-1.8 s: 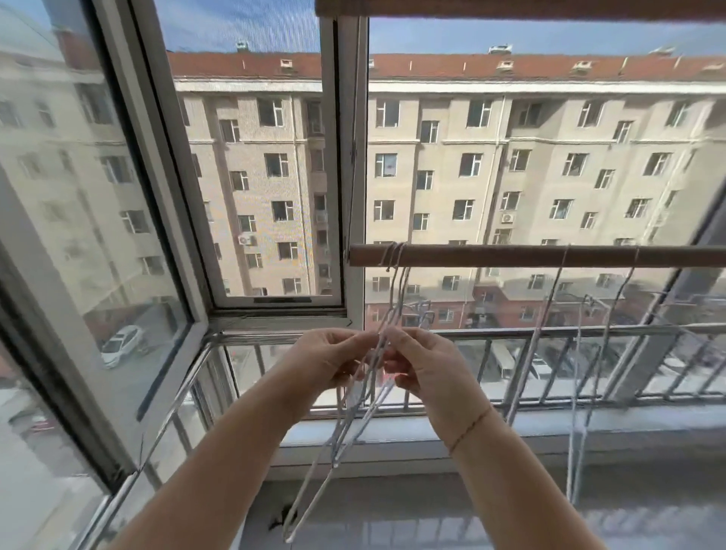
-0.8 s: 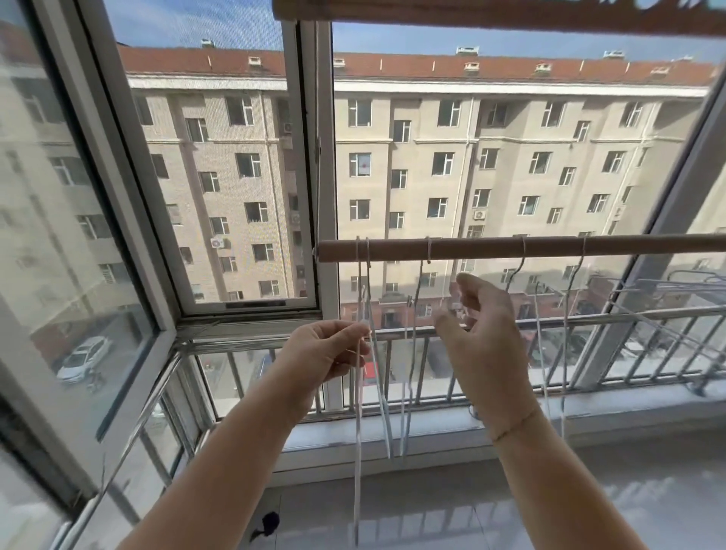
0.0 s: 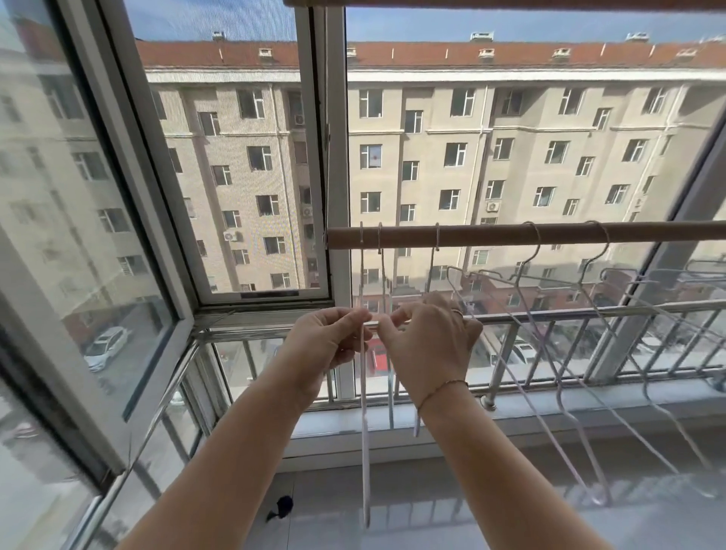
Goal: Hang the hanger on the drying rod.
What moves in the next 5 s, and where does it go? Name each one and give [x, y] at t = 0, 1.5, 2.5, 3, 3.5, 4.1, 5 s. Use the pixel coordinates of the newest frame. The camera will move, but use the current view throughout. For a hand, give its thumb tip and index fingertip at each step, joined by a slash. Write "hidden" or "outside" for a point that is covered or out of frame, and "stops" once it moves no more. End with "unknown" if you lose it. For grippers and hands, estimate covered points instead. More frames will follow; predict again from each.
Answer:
pale pink wire hanger: [364, 391] [355, 404] [278, 450] [380, 440] [386, 395] [363, 391] [358, 364]
white wire hanger: [389, 352] [435, 346] [435, 346] [435, 346] [435, 346] [435, 346] [456, 364]
pale blue wire hanger: [424, 340] [424, 340] [424, 340] [424, 340] [424, 340] [424, 340] [475, 364]
left hand: [369, 310]/[375, 318] [355, 329]/[359, 332] [256, 402]/[261, 399] [356, 371]/[351, 362] [390, 316]/[389, 317] [361, 304]/[366, 306] [445, 321]/[433, 307]
right hand: [381, 308]/[389, 324] [341, 370]/[340, 375] [317, 418]/[302, 430] [369, 406]/[350, 405] [384, 352]/[363, 353] [370, 331]/[349, 333] [450, 327]/[443, 342]

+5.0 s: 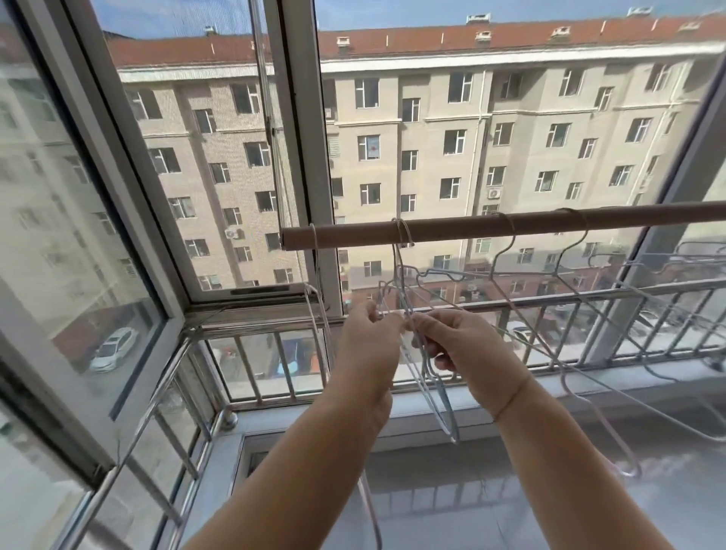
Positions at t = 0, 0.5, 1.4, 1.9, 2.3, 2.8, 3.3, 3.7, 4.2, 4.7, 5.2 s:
white wire hanger: [411, 352] [410, 347] [401, 313] [399, 409] outside outside [443, 391] [387, 341] [342, 351] stops
pale blue wire hanger: [429, 352] [453, 345] [463, 328] [463, 328] [463, 328] [463, 328] [463, 328] [463, 328] [463, 328] [441, 329] [440, 348]
left hand: [402, 310]/[393, 296] [413, 316]/[415, 313] [402, 276]/[409, 283] [404, 384]/[415, 387] outside [453, 457]/[463, 436] [453, 336]/[433, 315] [387, 307]/[382, 292] [403, 301]/[386, 270] [438, 318]/[442, 311] [438, 339]/[439, 335]
right hand: [409, 315]/[404, 331] [439, 302]/[434, 313] [404, 313]/[401, 293] [401, 417]/[394, 404] [457, 505]/[447, 458] outside [455, 387]/[430, 390] [394, 343]/[375, 349] [473, 324]/[469, 304] [442, 334]/[430, 329] [447, 357]/[430, 355]

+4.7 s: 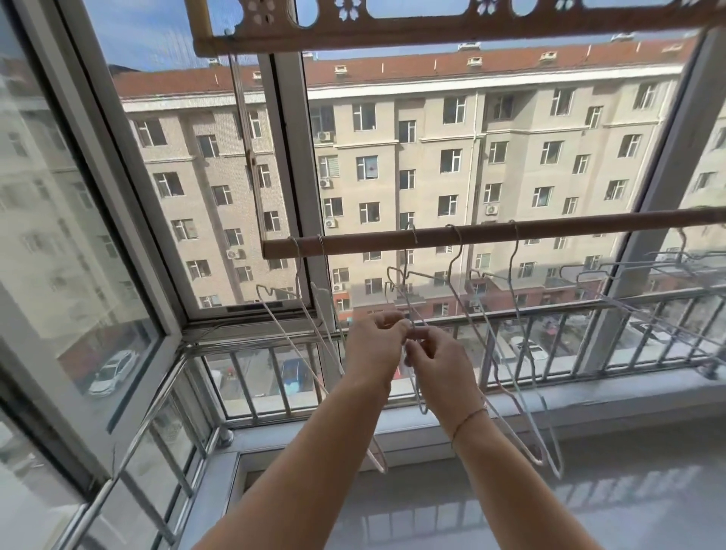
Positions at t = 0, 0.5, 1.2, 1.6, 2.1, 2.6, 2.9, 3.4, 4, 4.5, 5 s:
pale blue wire hanger: [410, 335] [409, 351] outside [385, 532] [474, 525] [420, 362] [403, 345] [390, 345] stops
pale lilac wire hanger: [479, 352] [479, 352] [479, 352] [479, 352] [479, 352] [479, 352] [479, 352] [479, 352] [479, 352] [672, 331] [695, 328]
pink and white wire hanger: [522, 352] [522, 352] [522, 352] [522, 352] [522, 352] [522, 352] [522, 352] [522, 352] [522, 352] outside outside
left hand: [406, 324]/[410, 318] [406, 343]/[408, 340] [393, 511]/[396, 509] [399, 535]/[405, 538] [443, 450]/[419, 413] [424, 340]/[417, 322] [403, 322]/[399, 310] [387, 323]/[385, 316] [519, 313]/[493, 297] outside outside/[718, 313]
right hand: [410, 338]/[400, 334] [415, 360]/[400, 358] [437, 546]/[424, 519] outside/[434, 520] outside [410, 367]/[405, 390] [394, 342]/[391, 370] [390, 350]/[384, 371] [528, 348]/[525, 329] outside outside

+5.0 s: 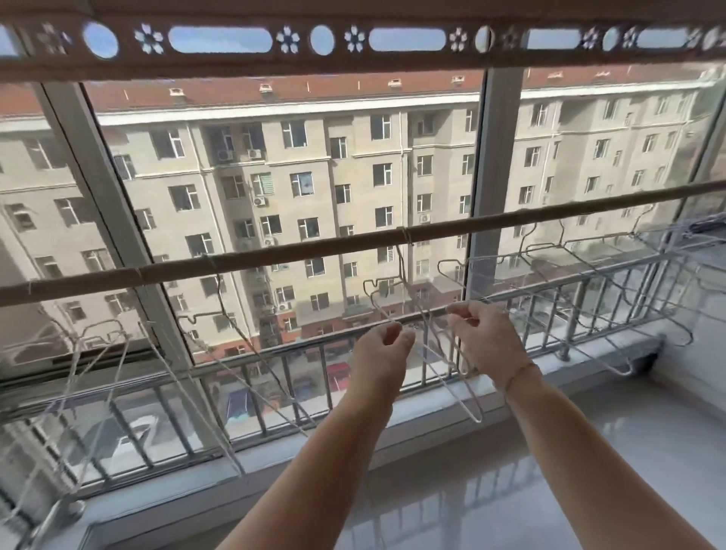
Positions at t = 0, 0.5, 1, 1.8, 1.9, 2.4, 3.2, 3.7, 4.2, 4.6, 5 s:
pale lilac wire hanger: [420, 340] [430, 349] [410, 349] [378, 341] [377, 359] [370, 443] [427, 411] [375, 340] [350, 358] [384, 319] [384, 319]
pink and white wire hanger: [437, 323] [441, 333] [455, 321] [467, 300] [469, 303] [469, 303] [469, 303] [469, 303] [469, 303] [478, 299] [467, 295]
left hand: [410, 328]/[412, 329] [425, 310]/[430, 314] [402, 308]/[409, 310] [367, 302]/[373, 303] [367, 319]/[373, 321] [360, 428]/[374, 430] [423, 362]/[417, 367] [347, 274]/[360, 285] [335, 289]/[316, 293] [446, 281]/[448, 284] [476, 282]/[480, 291]
right hand: [451, 313]/[445, 308] [425, 312]/[423, 319] [456, 303]/[454, 310] [464, 269]/[457, 261] [429, 289]/[422, 282] [394, 388]/[381, 381] [413, 377]/[397, 380] [348, 288]/[341, 292] [389, 299]/[379, 296] [482, 300]/[480, 296] [472, 298]/[467, 299]

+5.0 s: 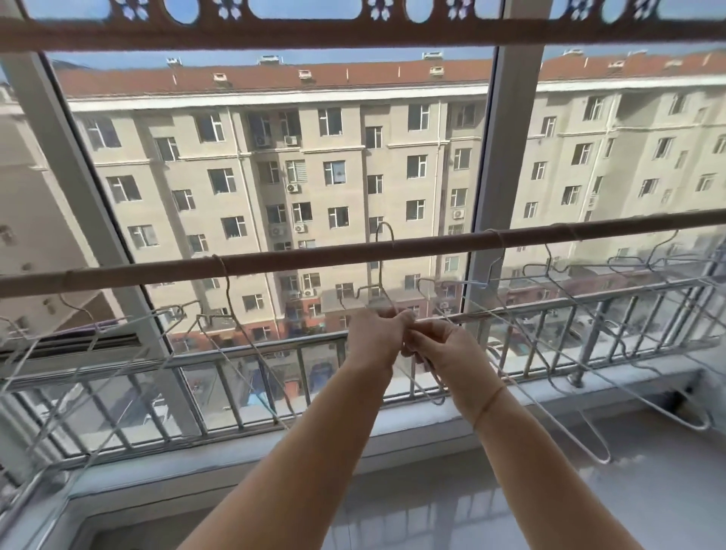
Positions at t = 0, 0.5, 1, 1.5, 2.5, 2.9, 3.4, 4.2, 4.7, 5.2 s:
pink and white wire hanger: [397, 329] [372, 374] [372, 388] [399, 358] [392, 342] stops
pale green wire hanger: [516, 346] [516, 346] [516, 346] [516, 346] [516, 346] [512, 343] [559, 339] [516, 394] [537, 431] [577, 389]
left hand: [413, 314]/[418, 324] [385, 352]/[396, 366] [350, 382]/[360, 384] [422, 316]/[432, 334] [406, 295]/[388, 279] [586, 306]/[579, 301] [579, 313]/[597, 311] [540, 372]/[552, 360] [535, 408]/[549, 401] [610, 370]/[610, 373]
right hand: [403, 333]/[397, 334] [392, 363]/[393, 370] [406, 374]/[398, 375] [416, 348]/[397, 339] [466, 315]/[455, 302] [625, 318]/[614, 309] [603, 332]/[590, 336] [579, 335]/[570, 332] [575, 396]/[584, 406] [618, 381]/[609, 376]

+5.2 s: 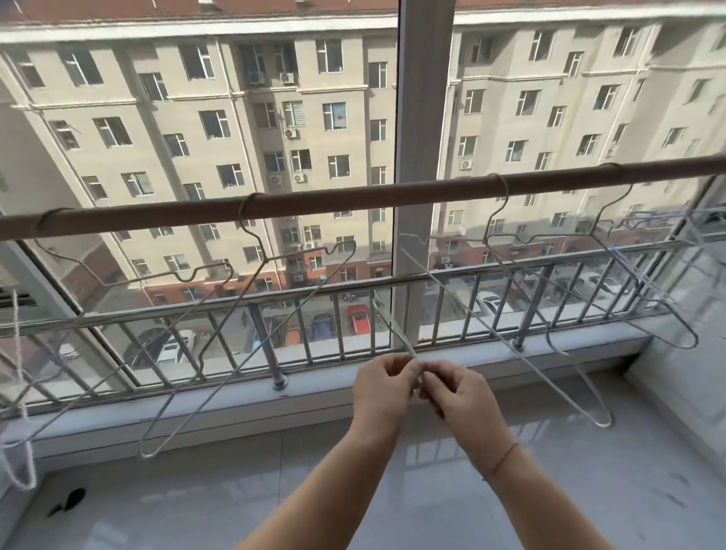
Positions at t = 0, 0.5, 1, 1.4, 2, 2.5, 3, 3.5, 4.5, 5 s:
pale green wire hanger: [414, 374] [420, 355] [397, 343] [490, 285] stops
light pink wire hanger: [505, 312] [505, 312] [505, 312] [505, 312] [505, 312] [638, 303] [592, 302] [571, 304] [557, 330] [532, 396]
white wire hanger: [520, 297] [520, 297] [520, 297] [520, 297] [520, 297] [611, 293] [678, 271] outside stops
left hand: [421, 361]/[424, 364] [415, 294]/[420, 290] [377, 265]/[391, 263] [361, 256]/[341, 248] [715, 231]/[700, 213] [708, 247]/outside [678, 237]/[689, 240] [647, 234]/[651, 234] [604, 288]/[625, 286] [593, 409]/[600, 402]
right hand: [425, 375]/[407, 371] [415, 310]/[398, 301] [382, 278]/[365, 271] [401, 282]/[390, 267] [702, 245]/[689, 228] [705, 257]/[690, 254] [707, 250]/[707, 246] [685, 259]/[675, 241] [639, 318]/[632, 317] [637, 391]/[616, 373]

